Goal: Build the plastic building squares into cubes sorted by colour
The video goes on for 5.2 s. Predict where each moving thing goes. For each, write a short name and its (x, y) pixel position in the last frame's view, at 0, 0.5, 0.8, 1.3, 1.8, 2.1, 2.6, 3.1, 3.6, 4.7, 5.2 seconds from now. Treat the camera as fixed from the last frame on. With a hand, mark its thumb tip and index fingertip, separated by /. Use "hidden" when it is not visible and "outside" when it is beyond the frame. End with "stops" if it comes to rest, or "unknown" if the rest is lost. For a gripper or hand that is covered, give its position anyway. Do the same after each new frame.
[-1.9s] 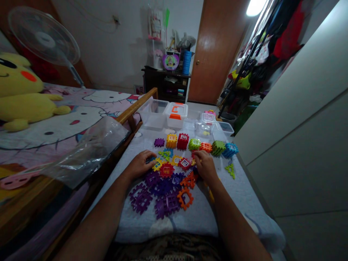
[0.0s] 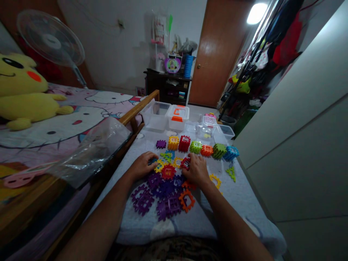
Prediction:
red window square: (185, 164) (186, 137) stops
red patterned square: (169, 172) (169, 172) (169, 172) (169, 172) (167, 171) (171, 169) (191, 164) (195, 164) hidden (193, 163) (192, 164)
red frame square: hidden hidden hidden hidden hidden hidden (169, 172) (168, 173) (180, 164) (194, 160) (193, 161)
right hand: (185, 167)/(187, 158) (188, 141)/(186, 130) (187, 142)/(185, 130) (172, 169)/(170, 162) (170, 173)/(169, 169) (177, 166)/(175, 163) (195, 169)/(193, 169) (173, 172)/(172, 167) (183, 163)/(182, 163) (194, 167)/(192, 158) (192, 169)/(192, 161)

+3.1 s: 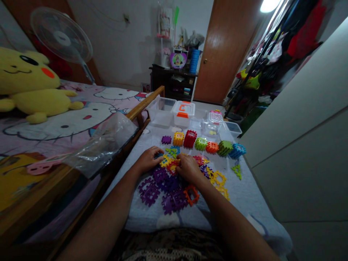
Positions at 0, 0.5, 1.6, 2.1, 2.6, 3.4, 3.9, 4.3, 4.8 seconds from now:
red patterned square: (200, 160) hidden (198, 160) (197, 160) (197, 159) (191, 132) stops
red frame square: (173, 167) (185, 159) (199, 157) (198, 158) (197, 158) (192, 131) stops
right hand: (178, 167)/(177, 162) (188, 158)/(187, 159) (198, 163)/(197, 154) (196, 165)/(197, 157) (197, 164)/(197, 157) (191, 136)/(191, 130) (193, 140)/(191, 127) (197, 139)/(195, 127) (199, 135)/(195, 129)

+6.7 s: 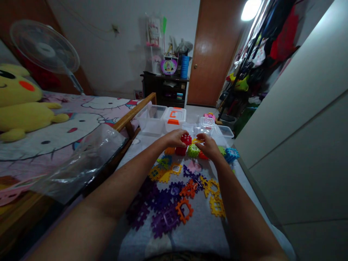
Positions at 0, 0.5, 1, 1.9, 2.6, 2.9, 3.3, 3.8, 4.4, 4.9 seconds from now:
red frame square: (186, 138) (186, 137) (185, 137) (185, 142) (194, 138) (195, 135) (192, 134) (186, 136) (183, 139) (183, 140)
yellow triangle: (197, 142) (198, 142) (201, 145) (196, 172) stops
left hand: (184, 146)/(189, 136) (183, 143)/(189, 133) (183, 144)/(188, 135) (180, 145)/(186, 139) (181, 144)/(186, 136) (181, 144)/(184, 135) (175, 137)/(180, 132) (178, 139)/(181, 135) (153, 150)/(154, 146) (157, 177)/(159, 164)
right hand: (196, 143)/(196, 138) (198, 144)/(197, 138) (202, 147)/(198, 140) (189, 155)/(189, 142) (193, 143)/(194, 134) (190, 142)/(192, 134) (188, 140)/(190, 131) (185, 142)/(186, 134) (181, 142)/(183, 138) (192, 160)/(189, 152)

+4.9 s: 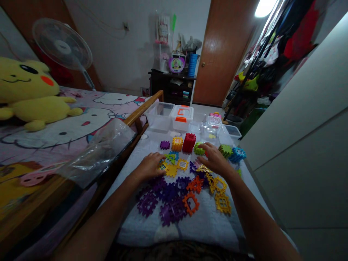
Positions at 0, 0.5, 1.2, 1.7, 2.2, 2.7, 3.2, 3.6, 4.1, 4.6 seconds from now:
yellow window square: (164, 167) (165, 164) (162, 168) (164, 169) (182, 168) (183, 168) (181, 162) (179, 137) stops
solid yellow square: (171, 170) (170, 171) (175, 171) (179, 169) (183, 169) (184, 169) (181, 164) (179, 140) (179, 141) hidden
left hand: (165, 171)/(166, 159) (162, 164)/(164, 162) (160, 174)/(168, 164) (162, 176)/(168, 166) (182, 178)/(185, 163) (178, 175)/(185, 166) (177, 167)/(183, 157) (175, 143)/(179, 136) (175, 146)/(181, 138) (168, 148)/(171, 143)
right hand: (199, 157)/(196, 149) (174, 176)/(176, 174) (180, 171)/(178, 172) (186, 165)/(182, 161) (205, 164)/(202, 161) (206, 165)/(202, 162) (207, 164)/(203, 163) stops

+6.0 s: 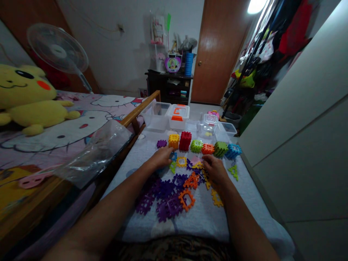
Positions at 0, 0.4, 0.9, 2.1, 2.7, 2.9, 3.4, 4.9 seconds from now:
light blue frame square: (173, 156) (177, 157) (177, 169) (177, 169) (177, 169) (177, 169) (179, 170) (241, 146)
light blue patterned square: (160, 162) (160, 162) (160, 162) (161, 164) (160, 164) (161, 163) (178, 168) (242, 144)
left hand: (170, 161)/(174, 154) (174, 159)/(177, 157) (160, 166)/(168, 158) (159, 167)/(164, 163) (156, 169)/(163, 159) (158, 169)/(164, 159) (175, 176)/(182, 165) (152, 159)/(149, 150)
right hand: (203, 162)/(200, 160) (203, 162)/(201, 161) (203, 161)/(200, 161) (202, 162)/(200, 162) (203, 162)/(200, 162) (202, 162)/(200, 162) (203, 162)/(200, 161) (239, 153)/(238, 142)

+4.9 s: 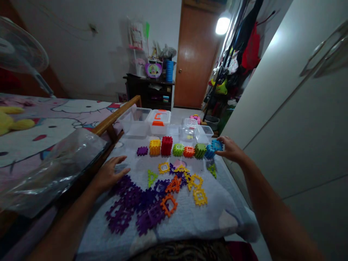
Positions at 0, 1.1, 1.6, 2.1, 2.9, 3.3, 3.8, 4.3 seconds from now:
yellow frame square: (164, 167) (164, 167) (163, 168) (178, 162) (183, 170) stops
lime green triangle: (151, 178) (151, 178) (151, 178) (151, 178) (151, 171) stops
yellow arch square: (197, 181) (197, 181) (197, 181) (197, 181) (197, 181) (196, 182) (201, 171) (199, 175)
purple window square: (154, 215) (154, 215) (154, 215) (154, 215) (155, 199) stops
left hand: (131, 168)/(128, 158) (129, 169)/(128, 164) (129, 170)/(129, 165) (134, 173)/(136, 164) (159, 206)/(164, 187) (129, 178)/(124, 171) (140, 174)/(137, 166) (134, 165)/(133, 164)
right hand: (215, 152)/(214, 142) (207, 149)/(207, 140) (169, 171)/(164, 170) (180, 163)/(178, 164) (192, 167)/(190, 163) (199, 183)/(200, 179) (204, 172)/(205, 173) (198, 179)/(198, 169)

